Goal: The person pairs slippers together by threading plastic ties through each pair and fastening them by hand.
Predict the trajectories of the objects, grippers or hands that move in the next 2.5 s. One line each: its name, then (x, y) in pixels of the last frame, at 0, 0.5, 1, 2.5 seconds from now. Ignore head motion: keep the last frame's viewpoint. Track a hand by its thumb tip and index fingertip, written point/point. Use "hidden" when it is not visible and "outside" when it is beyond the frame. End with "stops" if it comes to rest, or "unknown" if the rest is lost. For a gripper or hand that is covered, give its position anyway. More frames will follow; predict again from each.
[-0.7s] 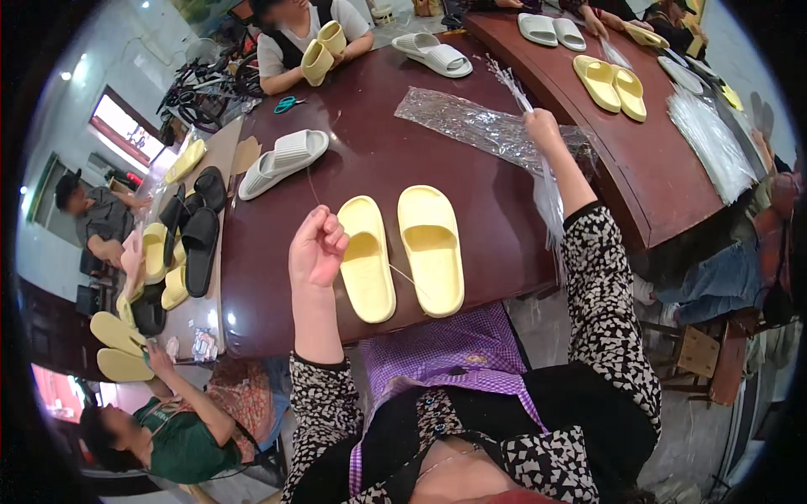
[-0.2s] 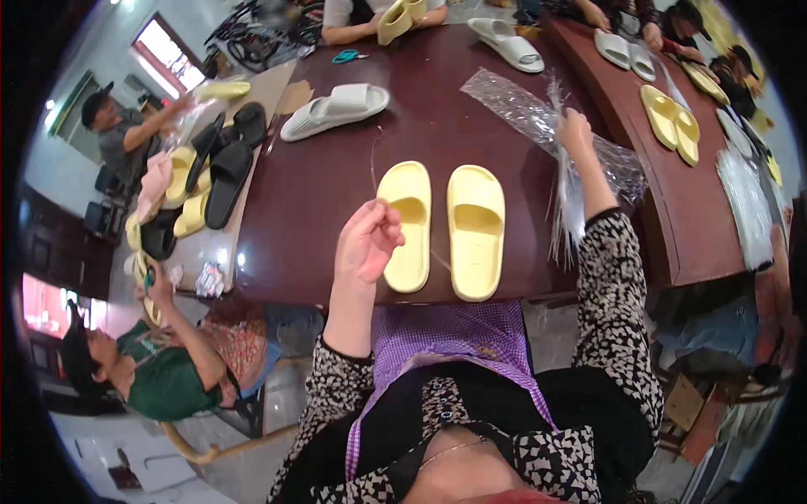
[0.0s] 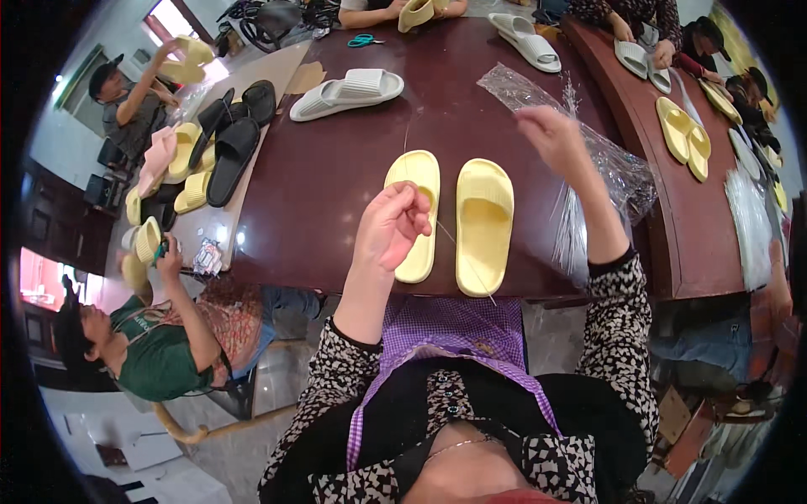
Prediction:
single thin plastic tie: (422, 208) (440, 212) (450, 237) (466, 275)
left hand: (405, 191)/(412, 192) (403, 209)/(413, 204) (437, 235)/(445, 231) (468, 280)/(474, 288)
right hand: (526, 123)/(522, 111) (471, 239)/(466, 220) (482, 245)/(474, 239) (521, 284)/(526, 295)

